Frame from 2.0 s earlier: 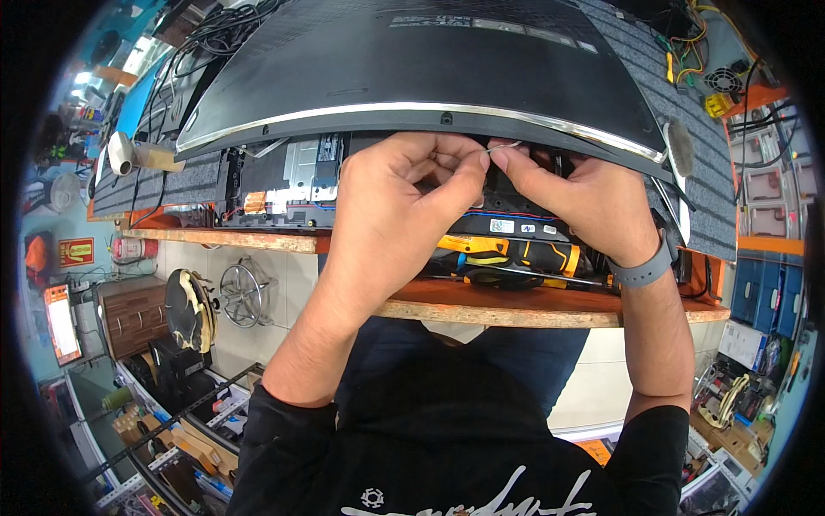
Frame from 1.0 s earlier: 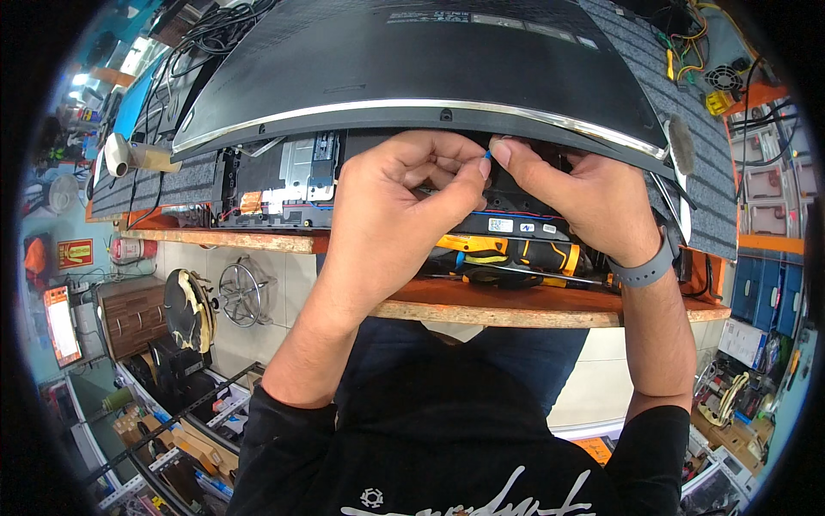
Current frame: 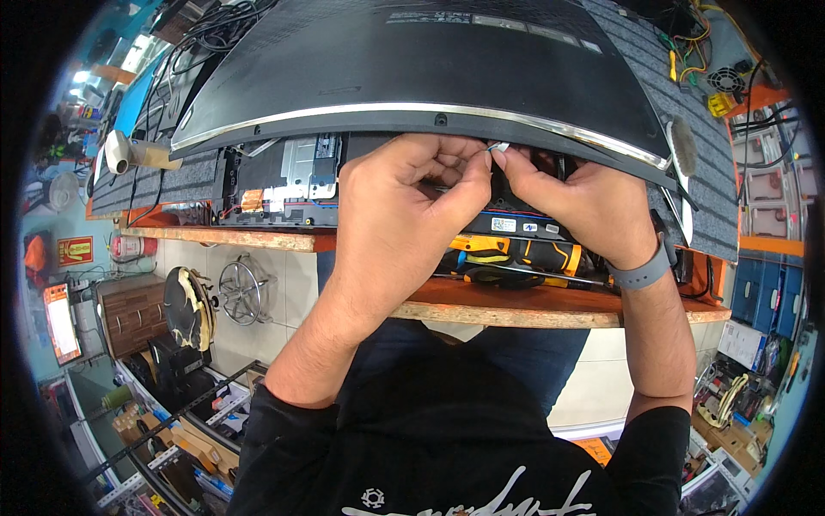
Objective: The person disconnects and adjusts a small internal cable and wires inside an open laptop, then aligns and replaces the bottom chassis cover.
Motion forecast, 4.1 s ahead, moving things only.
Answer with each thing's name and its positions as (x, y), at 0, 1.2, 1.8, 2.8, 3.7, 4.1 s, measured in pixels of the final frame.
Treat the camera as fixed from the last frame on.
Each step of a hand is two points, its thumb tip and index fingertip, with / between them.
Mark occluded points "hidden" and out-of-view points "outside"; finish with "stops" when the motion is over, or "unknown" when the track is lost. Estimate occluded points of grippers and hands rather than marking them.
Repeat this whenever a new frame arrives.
white ribbon cable with blue tip: (499, 147) (517, 143) (515, 150) (511, 149) (507, 142) (502, 142)
right hand: (509, 167)/(517, 156) (520, 159)/(508, 139) (509, 171)/(510, 149) (509, 166)/(510, 147) (518, 178)/(520, 150) (515, 167)/(501, 145)

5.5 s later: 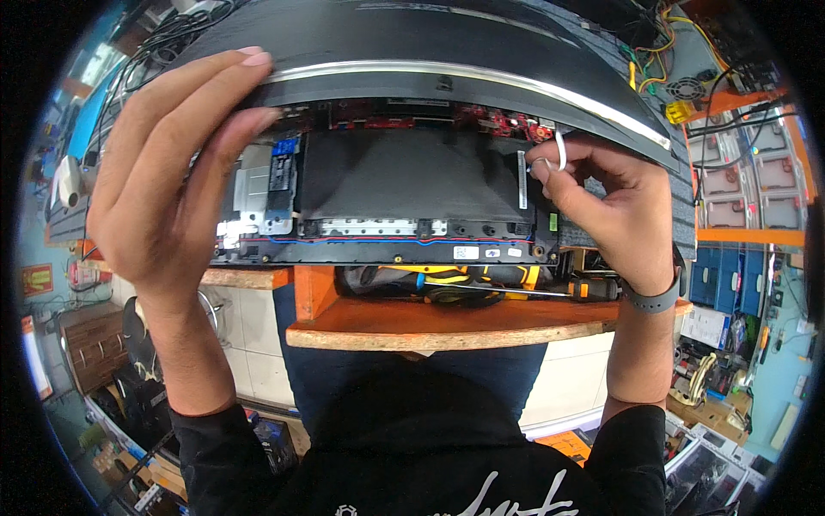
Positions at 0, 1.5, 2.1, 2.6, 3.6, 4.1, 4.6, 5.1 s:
black laptop bottom cover with silver trim: (432, 32) (472, 79) (498, 60) (491, 36) outside outside (443, 39) (442, 66)
left hand: (233, 121)/(255, 68) (259, 157)/(283, 101) (231, 134)/(256, 78) (244, 118)/(264, 60) (102, 147)/(160, 56) (89, 103)/(142, 41) (70, 145)/(139, 50) (74, 163)/(134, 59)
right hand: (552, 177)/(548, 157) (589, 185)/(597, 170) (628, 191)/(617, 182) (648, 150)/(664, 108) (680, 111)/(658, 56) (643, 174)/(647, 138) (557, 138)/(551, 106) (568, 148)/(564, 122)

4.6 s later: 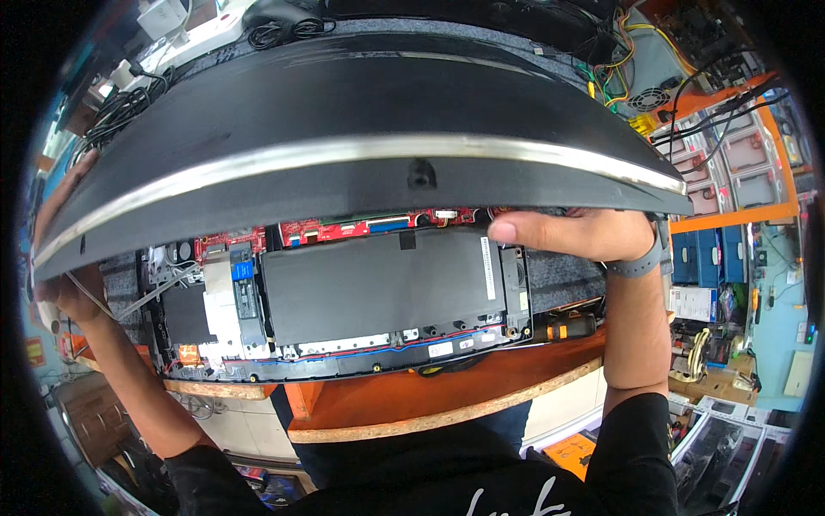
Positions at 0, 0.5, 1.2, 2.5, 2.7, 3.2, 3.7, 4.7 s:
black laptop bottom cover with silver trim: (387, 103) (390, 131) (376, 131) (381, 145) (383, 146) (383, 146) (385, 147) hidden
left hand: (37, 298)/(76, 164) (47, 313)/(74, 171) (53, 317)/(80, 176) (64, 330)/(82, 186) (71, 334)/(83, 191) (69, 336)/(82, 193) (66, 330)/(82, 191) unknown
right hand: (521, 219)/(512, 182) (533, 215)/(527, 186) (534, 221)/(520, 198) (524, 223)/(524, 205) (525, 221)/(523, 207) (522, 223)/(524, 206) (508, 235)/(517, 217) (512, 239)/(520, 224)

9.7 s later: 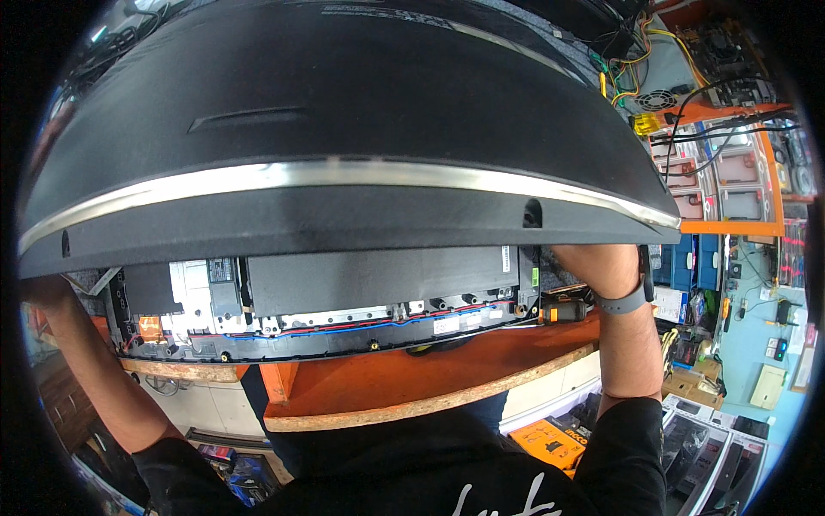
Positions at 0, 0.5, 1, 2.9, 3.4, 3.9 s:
right hand: (533, 218)/(537, 198) (535, 219)/(539, 197) (573, 226)/(574, 203) (530, 219)/(535, 190) (527, 222)/(534, 189) (525, 224)/(531, 193)

